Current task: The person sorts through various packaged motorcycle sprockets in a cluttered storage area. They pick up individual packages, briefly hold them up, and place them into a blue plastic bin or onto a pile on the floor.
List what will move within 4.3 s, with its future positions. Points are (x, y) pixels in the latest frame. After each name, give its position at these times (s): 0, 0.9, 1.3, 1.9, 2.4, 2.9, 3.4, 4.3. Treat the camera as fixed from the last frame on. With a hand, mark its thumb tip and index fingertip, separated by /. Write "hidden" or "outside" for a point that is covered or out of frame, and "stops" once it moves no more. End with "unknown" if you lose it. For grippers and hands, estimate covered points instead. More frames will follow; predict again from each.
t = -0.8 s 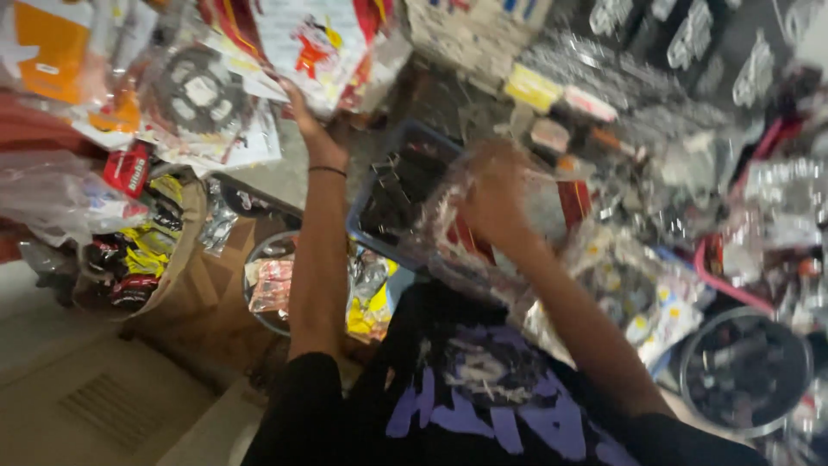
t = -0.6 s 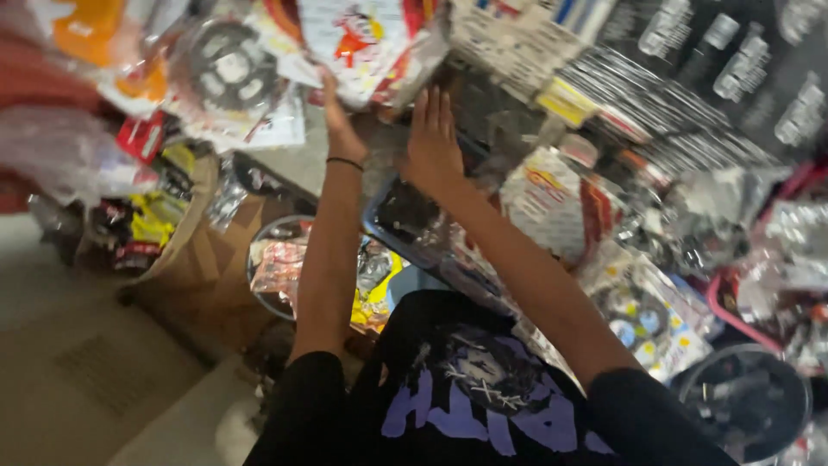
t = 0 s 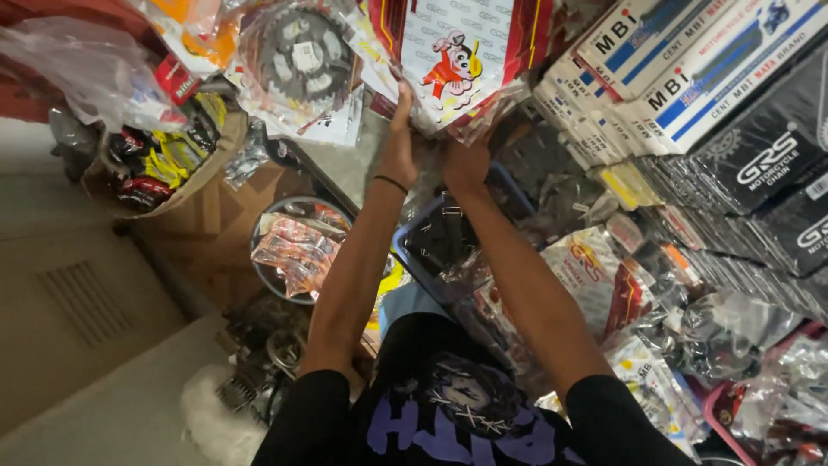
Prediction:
stack of red and white sprocket packages: (455, 45) (435, 36) (429, 29) (425, 34) (420, 30) outside outside hidden
dark sprocket in clear plastic bag: (307, 57) (288, 56) (280, 54) (274, 31) (268, 28) (290, 7) (290, 7) hidden
white sprocket package with yellow dots: (643, 388) (643, 388) (643, 388) (643, 388) (643, 388) (643, 388) (643, 388) (609, 265)
left hand: (402, 87)/(419, 84) (334, 118)/(331, 102) (288, 110)/(296, 60) (304, 110)/(288, 39) (274, 84)/(284, 37) (353, 108)/(310, 60) (510, 274)/(515, 266) (570, 274)/(551, 236)
right hand: (451, 141)/(452, 127) (447, 148)/(477, 102) (448, 143)/(472, 105) (452, 135)/(471, 92) (455, 126)/(471, 86) (512, 201)/(518, 196) (745, 234)/(773, 226) (575, 292)/(593, 267)

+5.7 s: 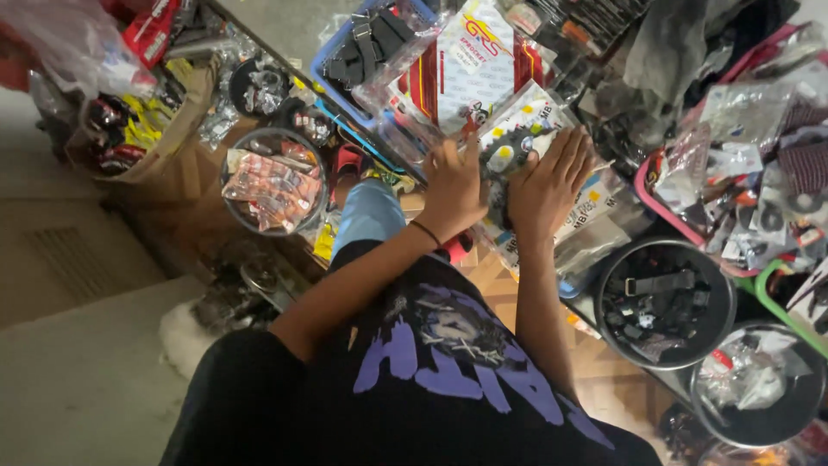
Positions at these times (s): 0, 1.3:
white sprocket package with yellow dots: (543, 168) (583, 244)
left hand: (489, 189)/(477, 138) (529, 260)/(550, 199)
right hand: (535, 153)/(568, 132) (588, 240)/(624, 221)

